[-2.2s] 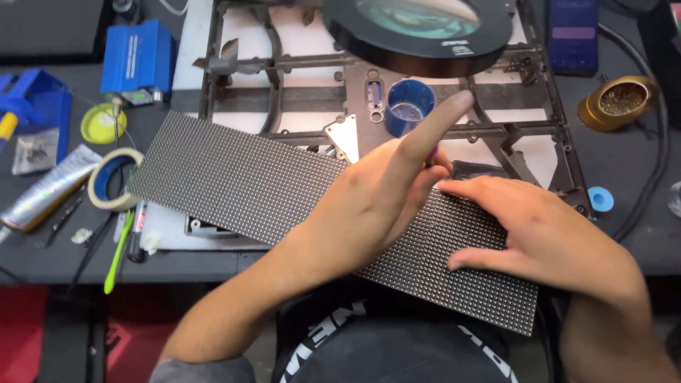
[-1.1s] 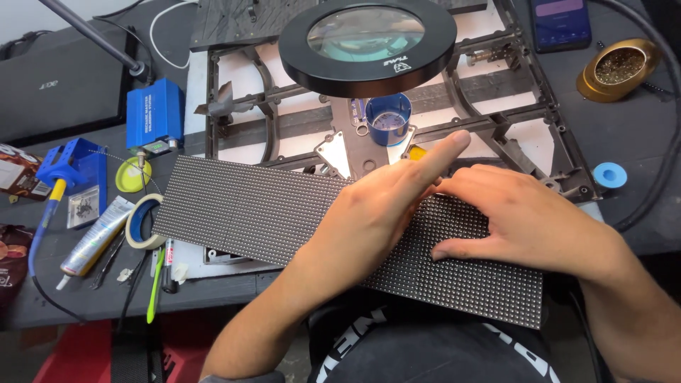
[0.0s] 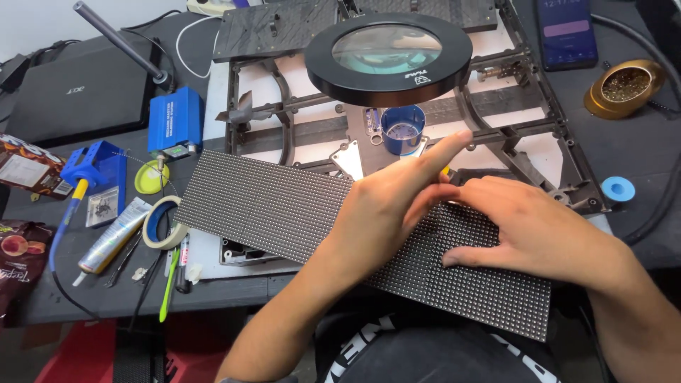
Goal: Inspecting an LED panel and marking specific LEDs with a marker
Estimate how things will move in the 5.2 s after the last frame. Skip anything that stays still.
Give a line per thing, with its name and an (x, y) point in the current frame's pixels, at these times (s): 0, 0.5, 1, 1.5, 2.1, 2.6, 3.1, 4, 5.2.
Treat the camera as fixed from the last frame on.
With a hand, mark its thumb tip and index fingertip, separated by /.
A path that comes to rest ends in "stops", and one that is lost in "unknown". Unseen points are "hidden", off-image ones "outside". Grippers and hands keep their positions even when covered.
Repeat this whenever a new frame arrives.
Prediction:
long black LED panel: (353, 239) (354, 240) (353, 239) (354, 238) (355, 239) (351, 238) (340, 238) (312, 235) (312, 235)
small screwdriver with purple cap: hidden hidden hidden hidden hidden hidden (360, 215) (298, 208) (324, 254)
left hand: (449, 188)/(461, 141) (438, 194)/(463, 138) (427, 191)/(458, 136) (438, 186)/(453, 143) (447, 192)/(458, 148) (436, 195)/(448, 151) (338, 247)/(369, 190) (308, 231)/(276, 225) (324, 265)/(316, 257)
right hand: (445, 263)/(448, 212) (445, 261)/(449, 216) (445, 261)/(440, 200) (444, 263)/(441, 199) (444, 263)/(445, 208) (444, 219)/(428, 203) (429, 210)/(431, 204) (435, 212)/(427, 189) (439, 238)/(439, 195)

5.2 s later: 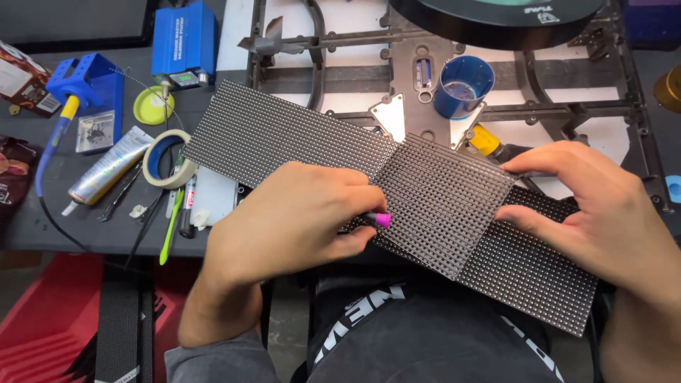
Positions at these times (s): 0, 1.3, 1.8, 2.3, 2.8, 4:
long black LED panel: (378, 202) (378, 202) (378, 202) (378, 202) (351, 203) (397, 207)
small screwdriver with purple cap: (370, 219) (380, 238) (360, 206) (260, 126) (303, 128) (310, 206)
square black mesh LED cover: (438, 206) outside hidden hidden hidden hidden
left hand: (370, 231)/(360, 222) (407, 215)/(422, 195) (383, 201)/(389, 181) (310, 114)/(310, 130) (322, 159)/(318, 96) (328, 216)/(304, 184)
right hand: (501, 218)/(510, 170) outside outside (671, 330)/(659, 255) (401, 312)/(383, 256) (500, 229)/(487, 184)

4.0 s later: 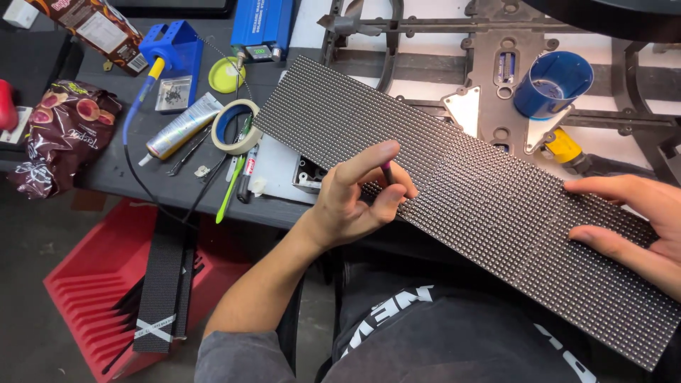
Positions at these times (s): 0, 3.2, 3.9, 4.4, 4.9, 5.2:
long black LED panel: (463, 197) (455, 172) (470, 194) (461, 189) stops
small screwdriver with purple cap: (389, 177) hidden hidden hidden (392, 159) (398, 146)
left hand: (402, 190)/(390, 151) (390, 210)/(422, 168) (411, 208)/(416, 164) (413, 207)/(415, 161) (404, 177)/(392, 126) (406, 162)/(401, 108)
right hand: (579, 235)/(570, 187) (558, 212)/(556, 168) (570, 216)/(560, 174) (570, 214)/(559, 175) (567, 219)/(556, 174) (563, 221)/(555, 174)

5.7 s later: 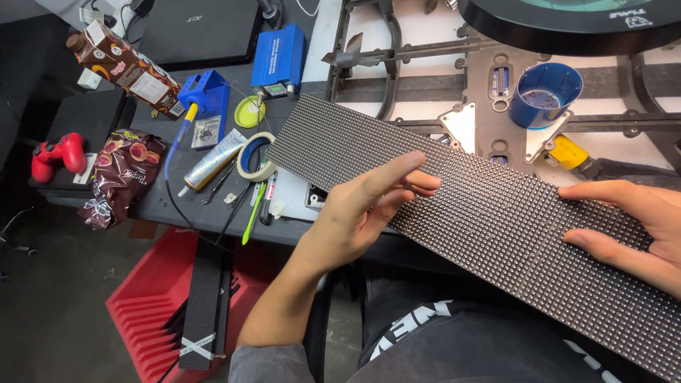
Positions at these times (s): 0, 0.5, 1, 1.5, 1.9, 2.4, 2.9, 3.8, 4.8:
long black LED panel: (468, 211) (469, 212) (469, 215) (464, 213) (464, 214) (469, 216) (475, 223) stops
small screwdriver with purple cap: (405, 186) (410, 186) (415, 185) hidden hidden hidden hidden (427, 152) (440, 150)
left hand: (401, 197)/(415, 160) (417, 193)/(427, 157) (413, 196)/(425, 158) (397, 192)/(425, 167) (412, 190)/(426, 152) (418, 193)/(440, 159) (413, 191)/(440, 160) (432, 165)/(432, 119) (462, 170)/(462, 120)
right hand: (574, 237)/(563, 188) (573, 240)/(564, 191) (574, 242)/(565, 192) (573, 243)/(564, 194) (574, 244)/(565, 192) (576, 244)/(564, 193) (615, 260)/(589, 189) (610, 268)/(588, 202) (610, 266)/(587, 203)

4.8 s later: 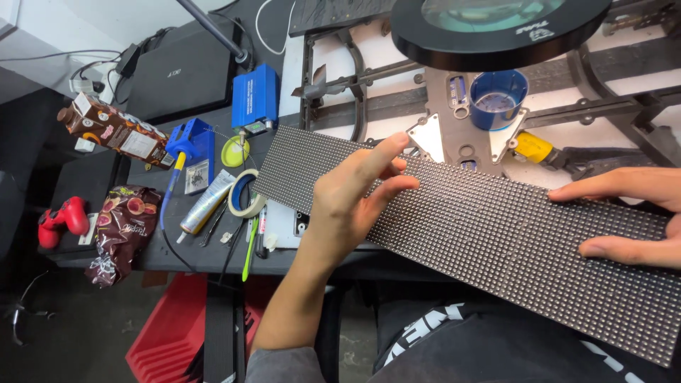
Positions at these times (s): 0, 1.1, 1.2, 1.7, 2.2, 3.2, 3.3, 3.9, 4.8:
small screwdriver with purple cap: (389, 170) (395, 149) (399, 147) (400, 155) (402, 163) (393, 153) (393, 153) (394, 139) (403, 140)
left hand: (416, 184)/(399, 142) (419, 171)/(416, 120) (416, 176)/(421, 109) (402, 166)/(419, 120) (402, 171)/(423, 132) (410, 171)/(414, 122) (411, 173)/(412, 121) (402, 154)/(400, 101) (406, 156)/(410, 106)

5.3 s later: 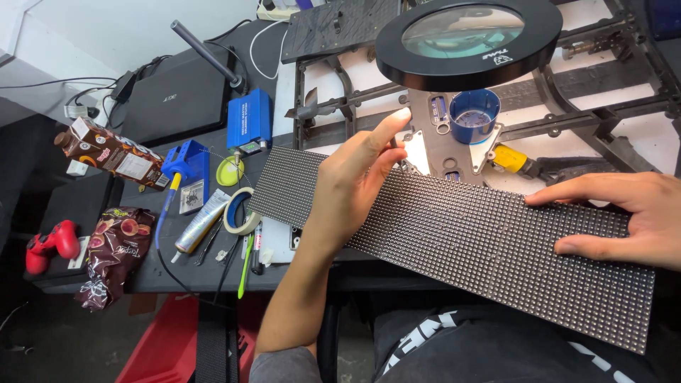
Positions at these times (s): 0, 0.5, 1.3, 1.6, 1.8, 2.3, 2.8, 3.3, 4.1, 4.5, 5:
long black LED panel: (436, 232) (436, 232) (434, 231) (428, 224) (426, 218) (427, 212) (425, 218) (430, 226) (435, 226) (434, 227) (421, 226)
small screwdriver with purple cap: (393, 145) (389, 144) (391, 147) (392, 143) (394, 138) (402, 140) (391, 141) (384, 143) (364, 144) (365, 144) (411, 209)
left hand: (402, 158)/(399, 117) (409, 161)/(396, 115) (401, 158)/(399, 119) (407, 158)/(395, 111) (407, 147)/(398, 108) (405, 149)/(403, 102) (398, 150)/(396, 109) (395, 156)/(388, 114) (374, 153)/(371, 115) (377, 153)/(372, 118) (435, 234)/(411, 168)

